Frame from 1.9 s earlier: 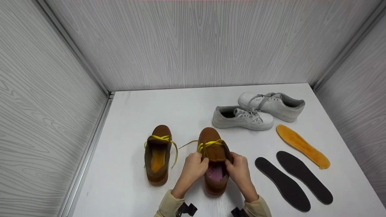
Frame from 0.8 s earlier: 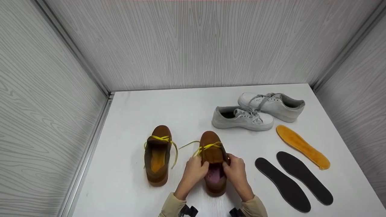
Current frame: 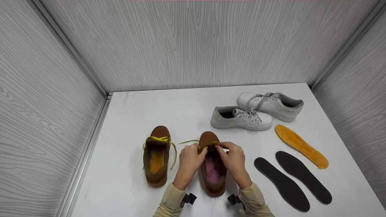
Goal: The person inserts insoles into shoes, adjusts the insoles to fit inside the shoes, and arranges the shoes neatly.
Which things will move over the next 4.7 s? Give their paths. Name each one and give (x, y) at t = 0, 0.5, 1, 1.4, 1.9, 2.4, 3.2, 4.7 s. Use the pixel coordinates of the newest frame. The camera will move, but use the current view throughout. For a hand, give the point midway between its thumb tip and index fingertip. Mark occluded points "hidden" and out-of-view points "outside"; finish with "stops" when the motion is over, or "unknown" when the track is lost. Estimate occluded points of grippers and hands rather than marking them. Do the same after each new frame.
orange insole: (302, 146) (302, 146) (302, 146) (302, 146) (302, 146) (302, 146) (300, 145) (290, 145)
left hand: (201, 148) (198, 142) (198, 142) (197, 140) (227, 138) (254, 141) (258, 147) (268, 141)
right hand: (215, 141) (214, 138) (215, 139) (216, 137) (237, 132) (272, 133) (296, 142) (288, 143)

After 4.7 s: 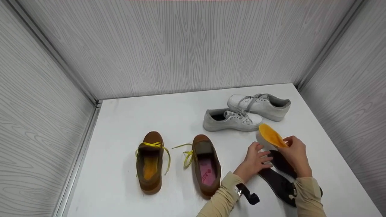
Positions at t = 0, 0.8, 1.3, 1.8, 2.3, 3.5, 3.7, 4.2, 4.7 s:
orange insole: (280, 143) (264, 153) (264, 159) (260, 163) (250, 165) (219, 186) (217, 190) (210, 185) (205, 180)
left hand: (260, 141) (257, 142) (258, 148) (255, 145) (242, 143) (197, 142) stops
right hand: (278, 141) (262, 148) (258, 153) (252, 152) (243, 149) (213, 181) (209, 184) (205, 175) (201, 164)

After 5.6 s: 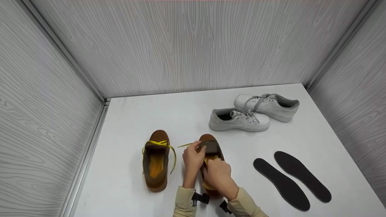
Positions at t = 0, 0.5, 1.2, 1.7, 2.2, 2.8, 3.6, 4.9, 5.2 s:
left hand: (202, 140) (202, 141) (202, 140) (202, 141) (202, 141) (202, 140) (202, 140) (201, 160) (199, 160)
right hand: (205, 165) (207, 173) (203, 166) (205, 162) (206, 160) (206, 166) (205, 162) (219, 162) (219, 162)

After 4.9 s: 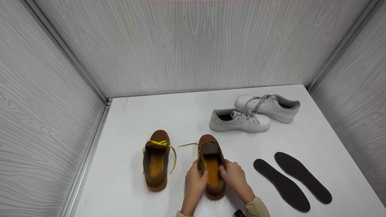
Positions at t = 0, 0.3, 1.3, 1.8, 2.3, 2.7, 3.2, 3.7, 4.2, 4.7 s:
brown shoe with yellow laces: (212, 166) (211, 166) (191, 156) (184, 157) stops
orange insole: (212, 171) (212, 171) (191, 166) (184, 168) stops
left hand: (201, 160) (199, 161) (179, 161) (171, 164) (170, 165) (170, 165) (170, 149) (188, 135) (208, 129) (213, 122)
right hand: (219, 162) (219, 162) (199, 152) (191, 152) (187, 152) (187, 154) (191, 149) (203, 136) (224, 125) (232, 119)

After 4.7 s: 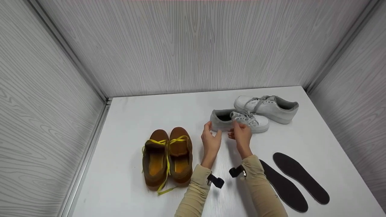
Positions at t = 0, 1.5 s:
left hand: (213, 122) (212, 112)

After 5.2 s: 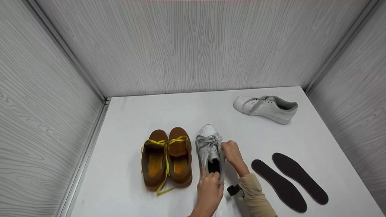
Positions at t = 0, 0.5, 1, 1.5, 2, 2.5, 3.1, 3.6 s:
left hand: (217, 178) (217, 172) (209, 153) (207, 149) (210, 148) (207, 146) (206, 138) (205, 137)
right hand: (223, 144) (220, 148) (215, 150) (212, 147) (213, 144) (214, 141) (215, 137) (215, 137)

